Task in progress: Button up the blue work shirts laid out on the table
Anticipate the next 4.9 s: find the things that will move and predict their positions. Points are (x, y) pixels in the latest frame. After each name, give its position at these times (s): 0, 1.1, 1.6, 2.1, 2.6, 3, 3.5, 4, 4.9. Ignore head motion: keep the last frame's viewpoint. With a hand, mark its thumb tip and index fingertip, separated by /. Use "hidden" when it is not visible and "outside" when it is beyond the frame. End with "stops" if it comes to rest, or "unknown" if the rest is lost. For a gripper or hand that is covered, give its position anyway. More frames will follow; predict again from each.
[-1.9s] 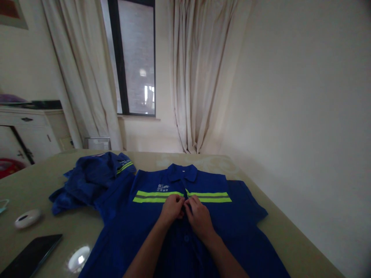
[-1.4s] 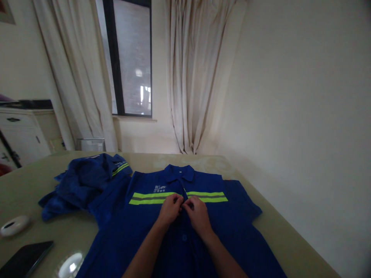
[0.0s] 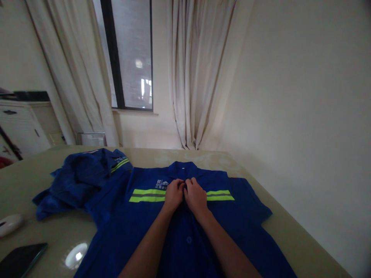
blue work shirt with reflective stripes: (185, 222) (183, 226) (179, 229) (179, 224) (181, 224) (182, 226) (169, 233) (144, 218) (101, 190)
left hand: (182, 184)/(185, 183) (185, 208)/(190, 197) unknown
right hand: (186, 189)/(185, 187) (196, 181)/(196, 178) unknown

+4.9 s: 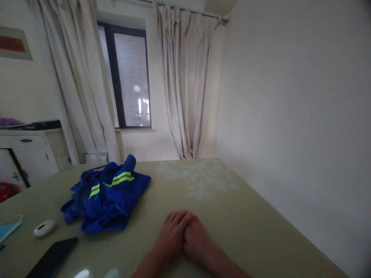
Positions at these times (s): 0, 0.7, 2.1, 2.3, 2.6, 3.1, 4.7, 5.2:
blue work shirt with reflective stripes: (115, 197) (115, 197) (191, 236) (188, 239) (191, 243) (185, 259) (183, 192) (183, 214)
left hand: (176, 228)/(187, 212) (130, 205)/(122, 191) (160, 237)/(166, 214) (157, 214)/(154, 222) (173, 200)/(169, 195) (170, 213)/(171, 207) (155, 195)/(158, 193) (160, 214)/(162, 213)

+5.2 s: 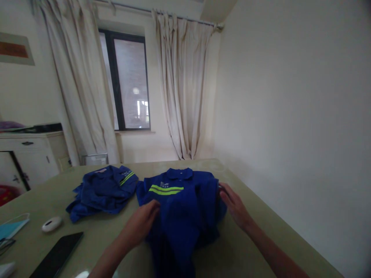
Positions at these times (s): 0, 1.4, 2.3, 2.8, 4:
blue work shirt with reflective stripes: (181, 208) (186, 193) (191, 208) (187, 212) (180, 202)
left hand: (159, 208)/(162, 208) (163, 212)/(161, 205) (115, 206)/(118, 210) (181, 256)/(182, 224) (183, 201)/(185, 200)
right hand: (220, 192)/(215, 186) (217, 192)/(214, 193) (255, 198)/(250, 195) (211, 233)/(209, 214) (202, 226)/(205, 207)

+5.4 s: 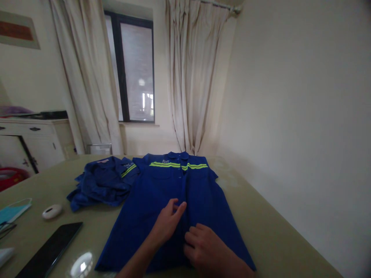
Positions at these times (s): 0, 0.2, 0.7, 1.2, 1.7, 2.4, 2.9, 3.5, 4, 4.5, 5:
left hand: (182, 203)/(180, 200) (189, 206)/(186, 198) (179, 195)/(180, 196) unknown
right hand: (187, 251)/(191, 252) (186, 255)/(190, 254) (195, 245)/(194, 251) (192, 220)/(193, 226) (197, 199)/(197, 209) (193, 209)/(191, 208) (184, 216)/(184, 216) (185, 217)/(182, 212) (186, 220)/(183, 217) (184, 219)/(181, 219) (184, 224)/(178, 226)

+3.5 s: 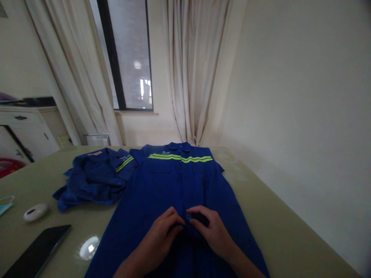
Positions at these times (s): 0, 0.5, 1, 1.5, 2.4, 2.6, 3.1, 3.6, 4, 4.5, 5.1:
left hand: (180, 225)/(186, 231) (182, 231)/(189, 232) (182, 230)/(188, 229) (181, 226)/(186, 226) (181, 224)/(184, 224) (182, 223)/(185, 223) (183, 226)/(188, 221) (180, 226)/(184, 220) (179, 228)/(182, 225) (177, 232)/(182, 235) (179, 243)/(182, 236)
right hand: (190, 219)/(186, 214) (191, 222)/(188, 218) (189, 224)/(185, 222) (189, 228)/(182, 230) (182, 230)/(184, 225) (183, 224)/(184, 225) (185, 223)/(186, 221) (186, 226)/(185, 222) (186, 227)/(185, 224) (187, 232)/(184, 230) (183, 233)/(184, 231)

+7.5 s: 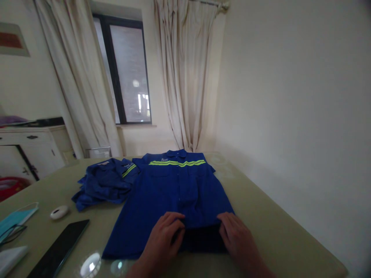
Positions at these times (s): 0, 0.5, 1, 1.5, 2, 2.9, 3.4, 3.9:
left hand: (181, 229)/(185, 232) (179, 239)/(192, 232) (180, 233)/(185, 237) (173, 254)/(182, 244) (169, 260)/(190, 246) unknown
right hand: (224, 224)/(215, 220) (206, 240)/(197, 225) (194, 237)/(191, 241) (208, 262)/(201, 233) (226, 241)/(212, 231) (187, 201)/(185, 196) (188, 199)/(190, 192) (185, 194)/(188, 196)

